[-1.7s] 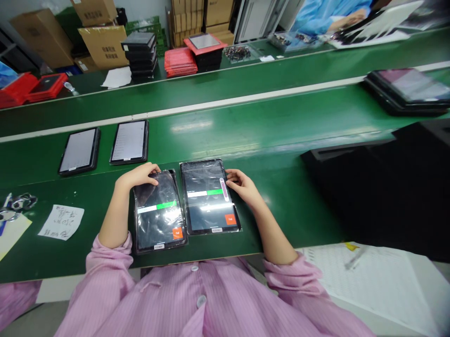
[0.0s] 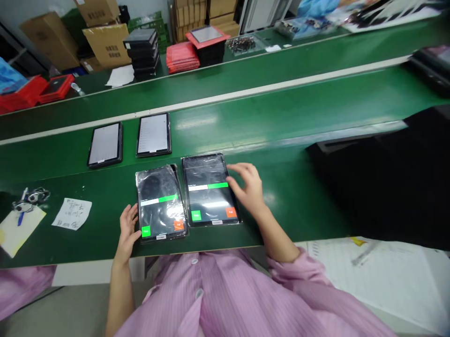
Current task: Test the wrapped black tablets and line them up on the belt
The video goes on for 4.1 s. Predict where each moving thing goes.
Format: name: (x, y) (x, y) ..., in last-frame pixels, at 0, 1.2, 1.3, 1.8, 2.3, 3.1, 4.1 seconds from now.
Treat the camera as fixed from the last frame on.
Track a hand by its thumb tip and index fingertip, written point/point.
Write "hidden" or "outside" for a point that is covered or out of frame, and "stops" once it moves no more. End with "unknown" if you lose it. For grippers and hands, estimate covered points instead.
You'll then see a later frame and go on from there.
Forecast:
wrapped black tablet: (210, 190) (210, 190) (210, 190) (210, 192) (211, 193) (171, 204) (261, 100)
wrapped black tablet: (105, 144) (105, 144) (105, 144) (105, 144) (105, 144) (105, 144) (149, 136)
wrapped black tablet: (154, 134) (154, 134) (154, 134) (154, 134) (154, 134) (154, 134) (203, 126)
left hand: (141, 226)/(130, 205) (184, 182)/(180, 172) (185, 182)/(180, 173) (186, 176)/(183, 158) unknown
right hand: (224, 184)/(221, 174) (210, 193)/(203, 188) (218, 176)/(212, 170) (223, 166)/(221, 160) (238, 186)/(230, 178) (212, 226)/(211, 224) (221, 148)/(226, 143)

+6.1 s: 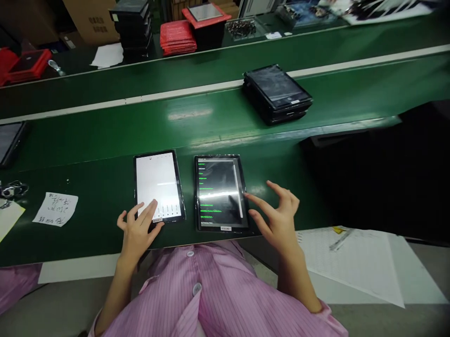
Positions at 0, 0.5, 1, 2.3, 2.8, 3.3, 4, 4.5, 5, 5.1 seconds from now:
wrapped black tablet: (159, 186) (159, 186) (159, 186) (159, 189) (159, 190) (158, 197) stops
left hand: (160, 219)/(159, 205) (159, 220)/(139, 198) (138, 221)/(126, 196) (142, 197)/(132, 174) (165, 150)/(167, 153) (168, 164)/(167, 160) (168, 160)/(168, 160) (177, 149)/(174, 160) (177, 153)/(177, 160) (178, 158)/(180, 162)
right hand: (249, 207)/(243, 196) (214, 212)/(211, 199) (229, 202)/(230, 186) (239, 178)/(248, 158) (222, 145)/(216, 144) (220, 157)/(214, 162) (226, 153)/(217, 159) (233, 148)/(220, 155) (227, 148)/(224, 156) (227, 149)/(224, 157)

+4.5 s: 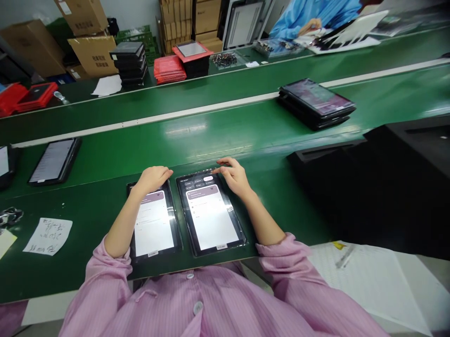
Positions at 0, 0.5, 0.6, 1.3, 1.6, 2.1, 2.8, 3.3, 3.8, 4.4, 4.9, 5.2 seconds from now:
left hand: (170, 169)/(168, 179) (169, 173)/(171, 179) (171, 178)/(174, 181) (175, 184)/(177, 183) (161, 179)/(166, 173) (156, 181)/(162, 166) (163, 200)/(170, 172) (161, 209)/(170, 188) (161, 208)/(169, 191) (158, 206)/(167, 182) (136, 195)/(142, 181) (158, 189)/(169, 180)
right hand: (222, 167)/(212, 173) (218, 166)/(216, 173) (218, 167)/(216, 174) (226, 160)/(218, 167) (208, 174)/(215, 157) (211, 180)/(217, 157) (214, 192)/(218, 167) (222, 196)/(222, 185) (222, 197)/(220, 183) (222, 195)/(218, 181) (190, 211)/(186, 205) (221, 180)/(216, 173)

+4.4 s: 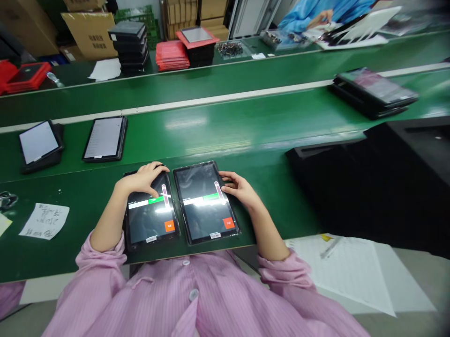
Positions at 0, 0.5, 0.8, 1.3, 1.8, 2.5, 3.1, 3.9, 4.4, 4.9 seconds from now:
wrapped black tablet: (150, 208) (153, 206) (152, 209) (152, 208) (152, 208) (148, 207) (132, 196) hidden hidden hidden
wrapped black tablet: (205, 202) (206, 204) (206, 203) (207, 204) (206, 206) (204, 210) (149, 218) (199, 183) (227, 111) (227, 111)
wrapped black tablet: (105, 138) (105, 138) (105, 138) (105, 138) (105, 138) (105, 138) (105, 138) (105, 138) (105, 138) (158, 119)
wrapped black tablet: (39, 142) (39, 142) (39, 142) (39, 142) (39, 142) (39, 142) (39, 142) (39, 142) (39, 142) (87, 130)
left hand: (157, 196)/(166, 173) (136, 184)/(141, 171) (158, 179)/(168, 171) (172, 174)/(170, 174) (180, 202)/(177, 183) (187, 213)/(177, 198) (129, 220)/(122, 201) (184, 166)/(193, 159) (140, 157)/(140, 152) (102, 157)/(109, 151)
right hand: (221, 187)/(218, 174) (189, 202)/(185, 196) (220, 173)/(216, 166) (218, 177)/(217, 170) (218, 177)/(217, 171) (233, 199)/(230, 187) (184, 184)/(179, 178) (223, 212)/(218, 211) (207, 153)/(208, 147) (179, 141)/(180, 142)

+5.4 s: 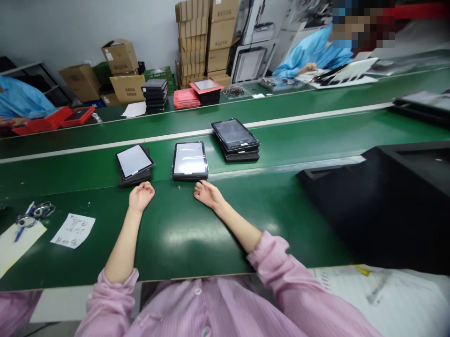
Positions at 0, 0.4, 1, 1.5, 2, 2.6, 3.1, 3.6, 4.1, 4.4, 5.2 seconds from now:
wrapped black tablet: (190, 159) (218, 205) (220, 214) (220, 214) (220, 214) (220, 214) (220, 214) (225, 217) stops
wrapped black tablet: (134, 160) (156, 200) (158, 209) (158, 208) (159, 209) (158, 208) (159, 210) (159, 211) (160, 210) (159, 211) (158, 215)
left hand: (144, 185)/(142, 184) (163, 255)/(169, 250) (155, 234)/(150, 217) (143, 235)/(137, 218) (143, 236)/(138, 218) (146, 233)/(139, 214) (140, 211)/(136, 197) (178, 195)/(177, 176) (170, 196)/(172, 188) (160, 188)/(158, 180) (161, 176)/(161, 180)
right hand: (200, 181)/(206, 185) (246, 243)/(246, 250) (220, 239)/(214, 229) (224, 235)/(217, 223) (223, 236)/(223, 217) (222, 231)/(220, 215) (237, 212)/(238, 193) (228, 187)/(220, 189) (236, 182)/(224, 183) (231, 184)/(222, 187) (226, 174)/(226, 182)

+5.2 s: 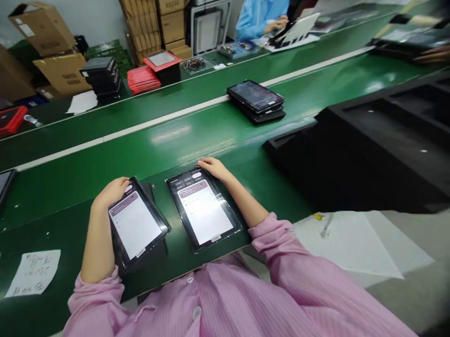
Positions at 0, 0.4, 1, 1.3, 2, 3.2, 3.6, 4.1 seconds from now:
left hand: (129, 180)/(132, 183) (135, 184)/(135, 178) (170, 204)/(174, 199) (162, 199)/(167, 191) (132, 186)/(129, 171) (145, 209)/(143, 179) (145, 207)/(149, 192) (142, 208)/(147, 188)
right hand: (198, 161)/(200, 168) (204, 163)/(204, 170) (206, 153)/(202, 164) (202, 158)/(203, 163) (204, 171)/(207, 158) (209, 192)/(209, 173) (211, 189)/(211, 180) (211, 189)/(210, 177)

